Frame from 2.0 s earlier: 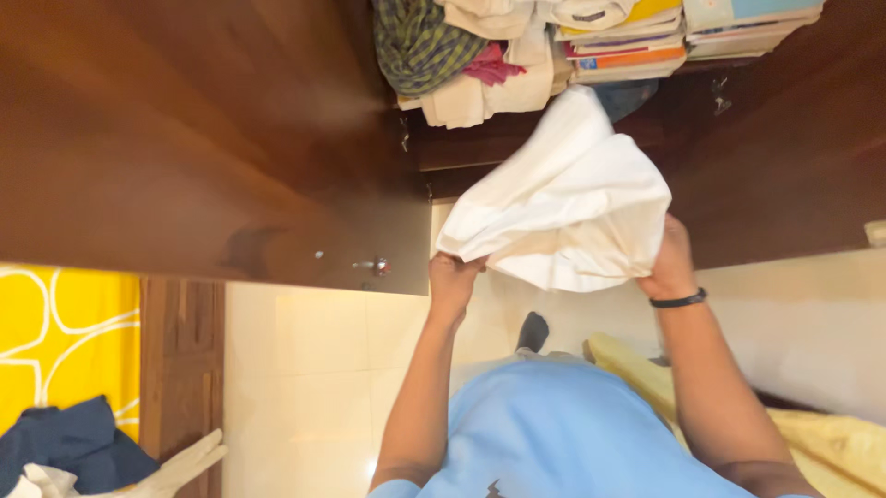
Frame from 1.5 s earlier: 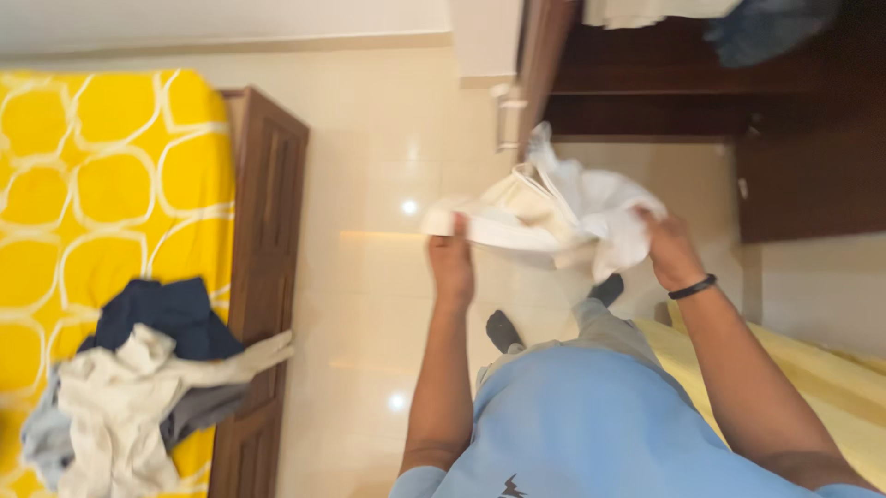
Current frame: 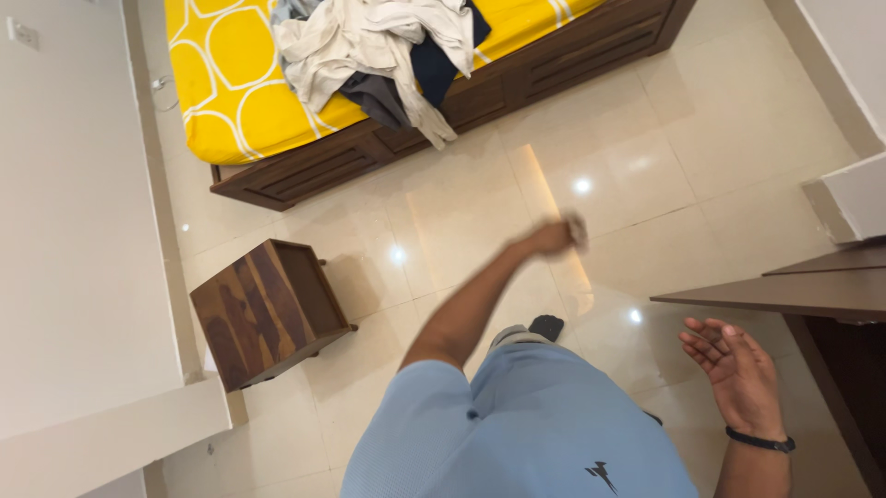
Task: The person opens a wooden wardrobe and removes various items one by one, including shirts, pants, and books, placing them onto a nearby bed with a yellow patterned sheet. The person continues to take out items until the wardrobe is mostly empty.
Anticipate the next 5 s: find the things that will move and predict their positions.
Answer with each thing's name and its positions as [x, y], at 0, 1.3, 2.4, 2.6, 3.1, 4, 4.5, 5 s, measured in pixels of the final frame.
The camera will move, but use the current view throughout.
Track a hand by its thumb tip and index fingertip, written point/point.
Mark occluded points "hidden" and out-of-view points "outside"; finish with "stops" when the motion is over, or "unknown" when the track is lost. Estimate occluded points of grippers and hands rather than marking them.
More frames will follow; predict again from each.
white cloth with leaf print: outside outside outside outside hidden outside outside [807, 433]
left hand: [586, 244]/[587, 230] [821, 430]/[823, 416] outside outside outside outside outside [799, 413]/[824, 373]
right hand: [731, 329]/[709, 326] outside outside outside outside outside outside [810, 402]/[853, 429]

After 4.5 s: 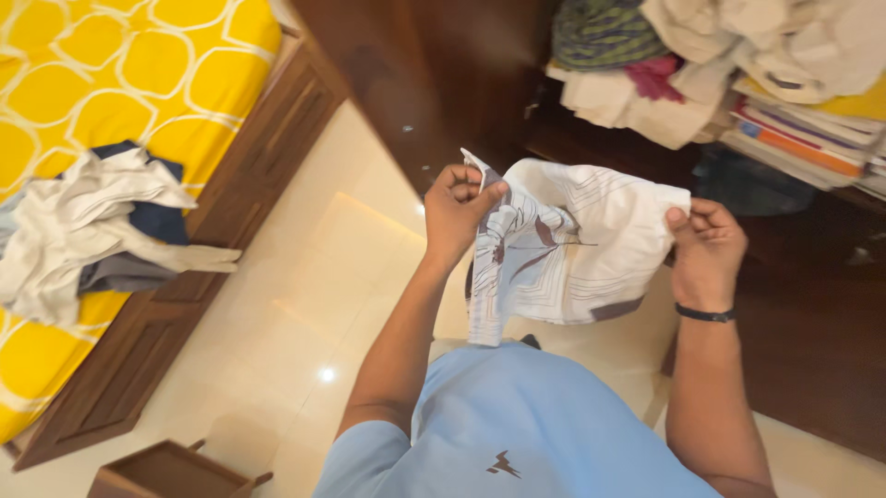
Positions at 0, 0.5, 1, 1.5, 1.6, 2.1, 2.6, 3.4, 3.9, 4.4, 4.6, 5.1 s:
white cloth with leaf print: [574, 246] [488, 282] [412, 246] [372, 290] [285, 232] [189, 211] [83, 189] stops
left hand: [500, 186]/[482, 181] [475, 273]/[472, 236] [386, 271]/[381, 247] [327, 250]/[318, 240] [236, 211]/[215, 203] [386, 268]/[383, 256] [418, 273]/[421, 269] [489, 223]/[474, 192] [648, 218]/[647, 193] [706, 109]/[712, 98] [740, 43]/[755, 14] outside
right hand: [669, 210]/[679, 204] [486, 260]/[512, 258] [414, 251]/[432, 258] [395, 279]/[394, 271] [395, 273]/[394, 266] [387, 261]/[388, 256] [414, 245]/[415, 240] [545, 229]/[578, 185] [708, 228]/[735, 208] [738, 119]/[752, 103] [725, 64]/[739, 49] [717, 52]/[732, 42]

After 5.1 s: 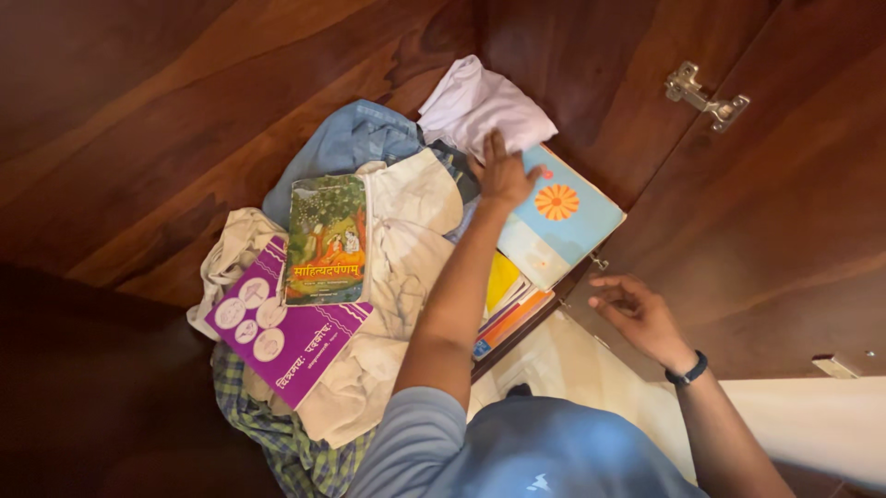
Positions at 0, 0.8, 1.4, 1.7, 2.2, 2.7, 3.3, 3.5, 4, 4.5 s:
lavender shirt: [485, 111] [724, 275] outside outside outside outside outside stops
left hand: [542, 166]/[518, 150] [706, 374]/[677, 304] [690, 483]/[639, 424] outside outside outside outside outside outside [688, 429]/[677, 409]
right hand: [594, 306]/[593, 284] [712, 312]/[735, 262] outside/[867, 361] outside outside outside outside outside outside [765, 403]/[747, 403]

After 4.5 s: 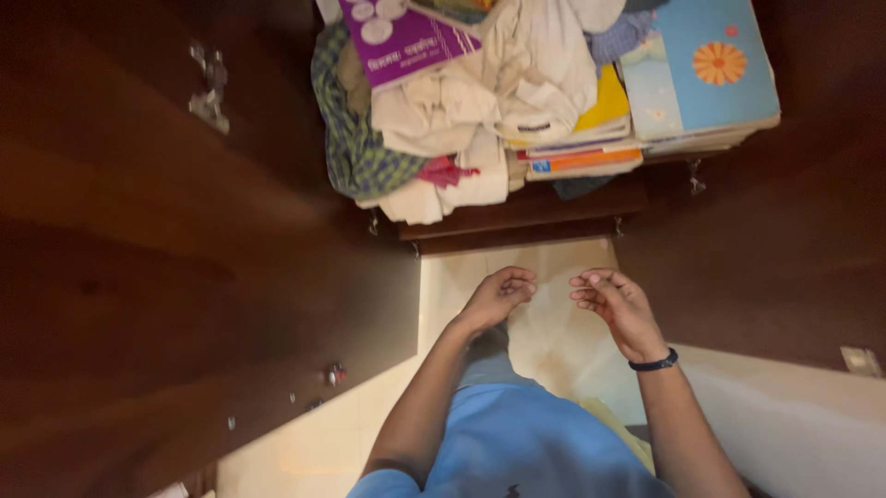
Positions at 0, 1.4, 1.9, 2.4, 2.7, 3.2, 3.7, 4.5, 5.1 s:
green illustrated book: hidden [468, 45] [520, 88] [546, 207] [525, 278] [459, 457] [294, 438] [83, 373] [50, 374]
left hand: [532, 289]/[533, 277] [434, 71]/[419, 43] [442, 129]/[439, 101] [477, 259]/[480, 234] [460, 348]/[462, 320] outside outside [41, 446]/[48, 444] [172, 454]/[179, 444]
right hand: [596, 277]/[584, 277] [503, 100]/[495, 100] [506, 105]/[505, 85] [548, 228]/[536, 207] [525, 312]/[513, 285] [420, 483]/[406, 466] [265, 487]/[270, 473] [49, 407]/[58, 390] [158, 426]/[165, 429]

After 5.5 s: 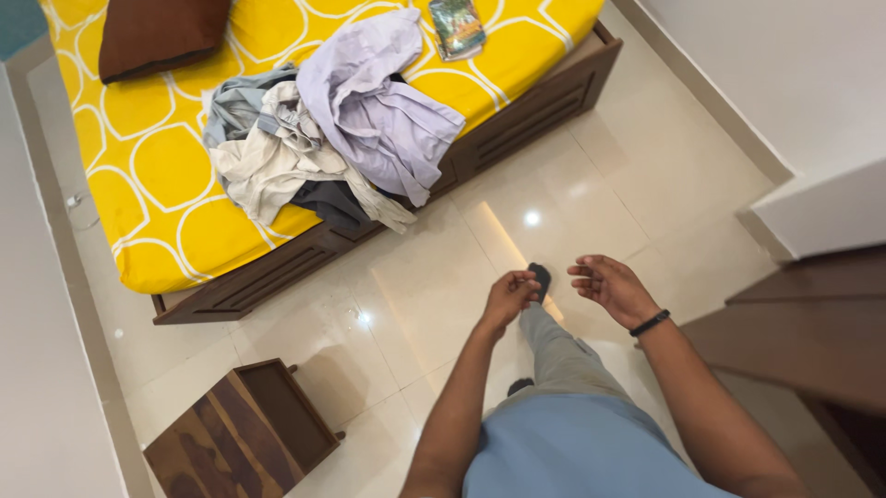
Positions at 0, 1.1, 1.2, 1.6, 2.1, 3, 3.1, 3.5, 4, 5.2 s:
purple book: outside outside outside outside outside outside outside outside outside [550, 230]
left hand: [533, 281]/[534, 276] [796, 474]/[798, 467] [837, 475]/[842, 469] outside outside outside outside outside outside [526, 263]/[518, 252]
right hand: [592, 258]/[581, 263] outside outside outside outside outside outside outside outside [591, 239]/[584, 225]

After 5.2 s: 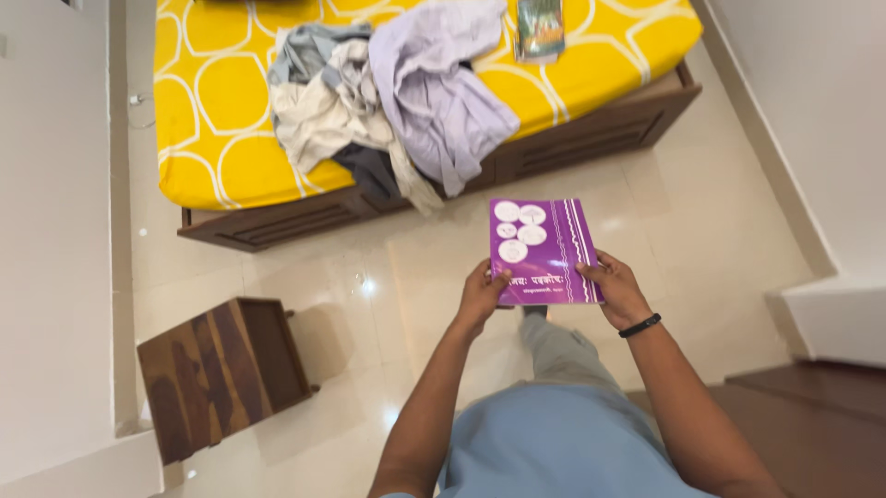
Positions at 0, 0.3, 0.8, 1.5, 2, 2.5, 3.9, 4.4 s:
purple book: [544, 252] [544, 89] [528, 53] [528, 53] [528, 53] [528, 53] hidden hidden
left hand: [508, 274]/[504, 262] [499, 119]/[485, 112] [518, 274]/[518, 270] [628, 401]/[634, 396] outside outside outside outside
right hand: [579, 268]/[576, 253] [591, 115]/[611, 92] [582, 236]/[576, 240] [655, 421]/[648, 409] outside outside outside outside

